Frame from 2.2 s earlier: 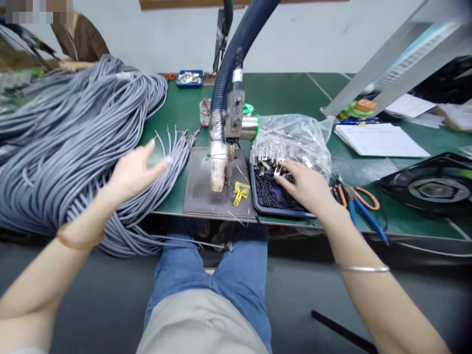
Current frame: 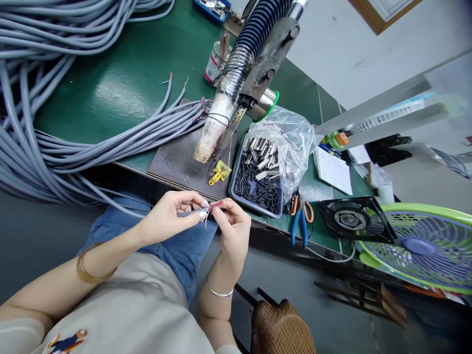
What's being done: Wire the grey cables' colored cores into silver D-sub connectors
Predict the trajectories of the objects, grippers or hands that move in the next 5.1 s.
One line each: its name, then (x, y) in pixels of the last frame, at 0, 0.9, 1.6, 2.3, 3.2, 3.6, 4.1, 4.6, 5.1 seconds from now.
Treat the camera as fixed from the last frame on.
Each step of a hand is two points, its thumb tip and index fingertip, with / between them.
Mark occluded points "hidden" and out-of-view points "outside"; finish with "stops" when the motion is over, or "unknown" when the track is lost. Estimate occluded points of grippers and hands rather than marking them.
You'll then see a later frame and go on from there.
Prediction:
grey cable with colored cores: (198, 209) (189, 209) (188, 213) (188, 205) (188, 207) (188, 207) (189, 208) stops
left hand: (206, 216)/(209, 212) (201, 212)/(196, 209) (200, 208)/(196, 212) (199, 207)/(194, 212) (202, 208)/(196, 208) (200, 207)/(194, 204) (202, 211)/(195, 208) (201, 213)/(197, 211) (199, 215)/(198, 212)
right hand: (213, 207)/(212, 210) (210, 201)/(205, 199) (208, 204)/(205, 208) (205, 203)/(203, 192) (201, 204)/(200, 205) stops

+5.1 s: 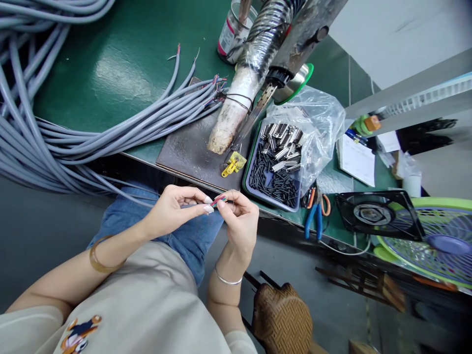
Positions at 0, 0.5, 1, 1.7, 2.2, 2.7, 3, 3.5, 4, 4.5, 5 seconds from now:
grey cable with colored cores: (201, 206) (201, 208) (200, 208) (199, 202) (201, 202) (200, 201) (199, 244) (162, 191) (154, 176) (195, 186) (203, 190)
silver D-sub connector: hidden hidden hidden hidden hidden hidden hidden hidden (300, 159) (317, 189) (292, 192)
thin solder wire: hidden hidden hidden hidden hidden hidden (272, 189) (273, 192) (274, 195) (274, 197) (278, 164)
left hand: (214, 211)/(212, 207) (213, 212)/(212, 211) (212, 211)/(212, 213) (212, 201)/(211, 205) (213, 203)/(207, 206) (213, 202)/(204, 205) (205, 249)/(203, 258) (173, 192)/(165, 195) (162, 174)/(155, 175) (211, 183)/(198, 184) (219, 192)/(206, 195)
right hand: (216, 200)/(215, 202) (218, 205)/(219, 209) (218, 207)/(217, 210) (218, 201)/(214, 211) (215, 200)/(211, 205) (226, 202)/(219, 198) (278, 216)/(286, 209) (291, 173)/(288, 176) (299, 162)/(302, 166) (314, 195)/(317, 206) (306, 199)/(309, 208)

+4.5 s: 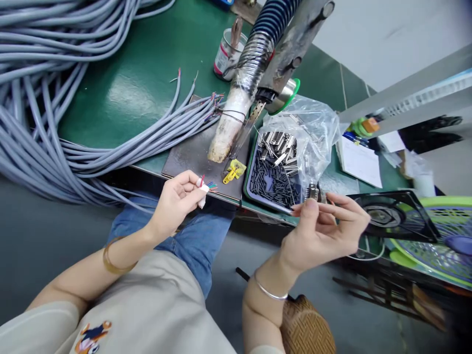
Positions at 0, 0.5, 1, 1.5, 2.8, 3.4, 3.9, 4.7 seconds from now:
grey cable with colored cores: (199, 194) (207, 197) (210, 189) (210, 186) (213, 177) stops
silver D-sub connector: (313, 193) (291, 196) (232, 186) (227, 183) (230, 175) (226, 178) stops
thin solder wire: (274, 202) (275, 170) (245, 166) (246, 163) (244, 159) stops
left hand: (213, 191)/(201, 192) (221, 198)/(209, 201) (222, 189)/(216, 193) (224, 187)/(218, 191) (226, 177)/(217, 183) (225, 183)/(218, 186) (222, 180)/(216, 184) (221, 180)/(215, 183)
right hand: (312, 199)/(315, 209) (304, 202)/(307, 211) (236, 199)/(237, 197) (232, 194)/(232, 197) (230, 186)/(232, 188) (233, 185)/(235, 190) (230, 187)/(232, 191) (229, 187)/(229, 189)

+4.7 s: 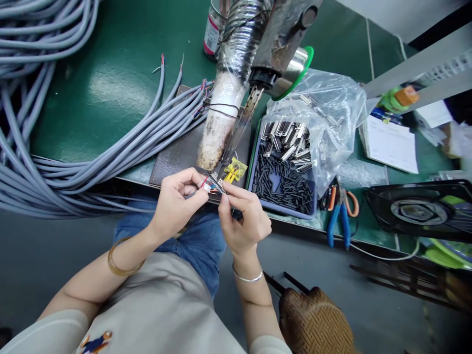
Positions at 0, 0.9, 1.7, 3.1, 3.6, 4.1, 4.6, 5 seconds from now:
thin solder wire: (237, 162) (238, 159) (250, 167) (240, 158) stops
right hand: (223, 196)/(222, 200) (224, 195)/(225, 197) (254, 209)/(269, 205) (225, 196)/(227, 200) stops

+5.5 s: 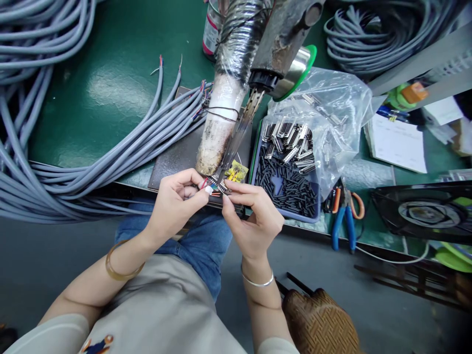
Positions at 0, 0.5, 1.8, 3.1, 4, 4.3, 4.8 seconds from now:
thin solder wire: (240, 162) (241, 161) hidden (256, 174) (242, 166) stops
right hand: (225, 198)/(225, 203) (223, 196)/(222, 202) (223, 195)/(221, 199) (264, 215)/(280, 211) (218, 199)/(216, 204) (221, 199)/(219, 204) (220, 196)/(218, 200)

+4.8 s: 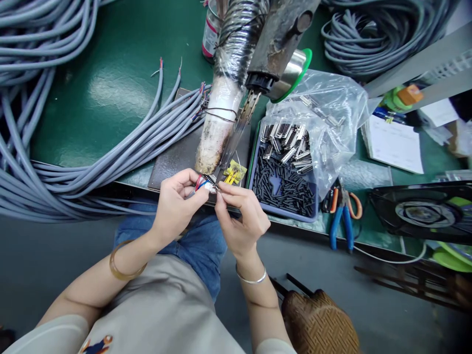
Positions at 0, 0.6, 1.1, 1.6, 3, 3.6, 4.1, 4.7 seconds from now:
grey cable with colored cores: (198, 189) (198, 189) (199, 187) (199, 223) (194, 216) (195, 216) (195, 218) (189, 215)
silver D-sub connector: (210, 182) (211, 182) (211, 181) (222, 214) (213, 203) (214, 205) (216, 205) (216, 216)
thin solder wire: (239, 164) (239, 164) (238, 166) (246, 174) (270, 208) (253, 196) (249, 192) (232, 190)
left hand: (216, 189)/(204, 190) (216, 193)/(205, 189) (216, 193)/(204, 189) (219, 227)/(214, 225) (199, 229)/(199, 221) (208, 224)/(202, 219) (208, 225)/(206, 223) (203, 214)/(195, 212)
right hand: (219, 196)/(217, 199) (220, 196)/(219, 200) (218, 196)/(215, 199) (227, 207)/(230, 213) (285, 264)/(284, 253) (243, 229)/(240, 232) (240, 221)/(242, 223) (221, 220)/(222, 225)

